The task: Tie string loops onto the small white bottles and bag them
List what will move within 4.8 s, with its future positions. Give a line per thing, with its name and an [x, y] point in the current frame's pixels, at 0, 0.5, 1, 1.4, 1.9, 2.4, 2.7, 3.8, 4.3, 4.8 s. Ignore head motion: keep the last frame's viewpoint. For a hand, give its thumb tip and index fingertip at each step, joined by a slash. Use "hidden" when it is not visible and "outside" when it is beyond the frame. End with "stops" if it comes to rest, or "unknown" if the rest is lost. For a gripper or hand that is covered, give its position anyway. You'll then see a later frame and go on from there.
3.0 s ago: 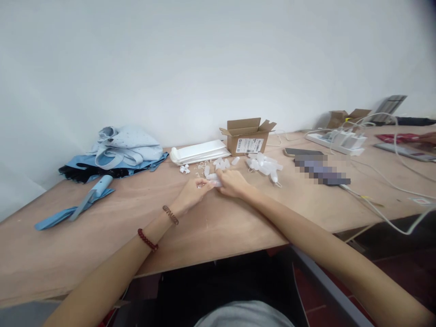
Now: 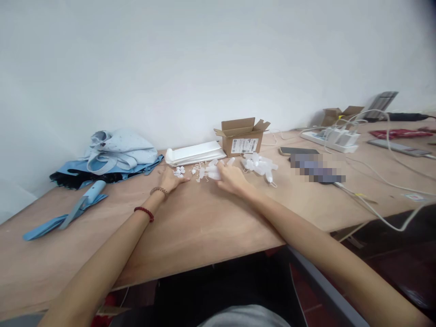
bunch of small translucent white bottles: [214, 170] [213, 170] [213, 170] [214, 171] [213, 173] [215, 171] [218, 169] [220, 165] [224, 161] [229, 156]
right hand: [221, 179]/[219, 170] [219, 178]/[218, 170] [219, 179]/[218, 171] [219, 179]/[218, 172] [220, 180]/[214, 172] [223, 174]/[214, 171] [228, 172]/[219, 168] [220, 172]/[219, 165] [227, 167]/[225, 161] [226, 164]/[230, 161]

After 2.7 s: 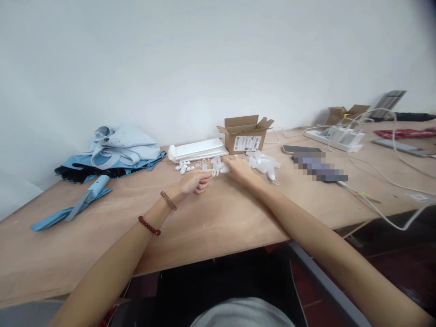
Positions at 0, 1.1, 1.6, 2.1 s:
bunch of small translucent white bottles: [220, 165] [222, 162] [226, 158] [231, 152]
left hand: [211, 174]/[200, 180] [191, 161]/[192, 166] [200, 156]/[202, 155] [212, 161]/[205, 167]
right hand: [231, 168]/[221, 164] [222, 169]/[221, 161] [230, 164]/[228, 157] [228, 160]/[232, 158]

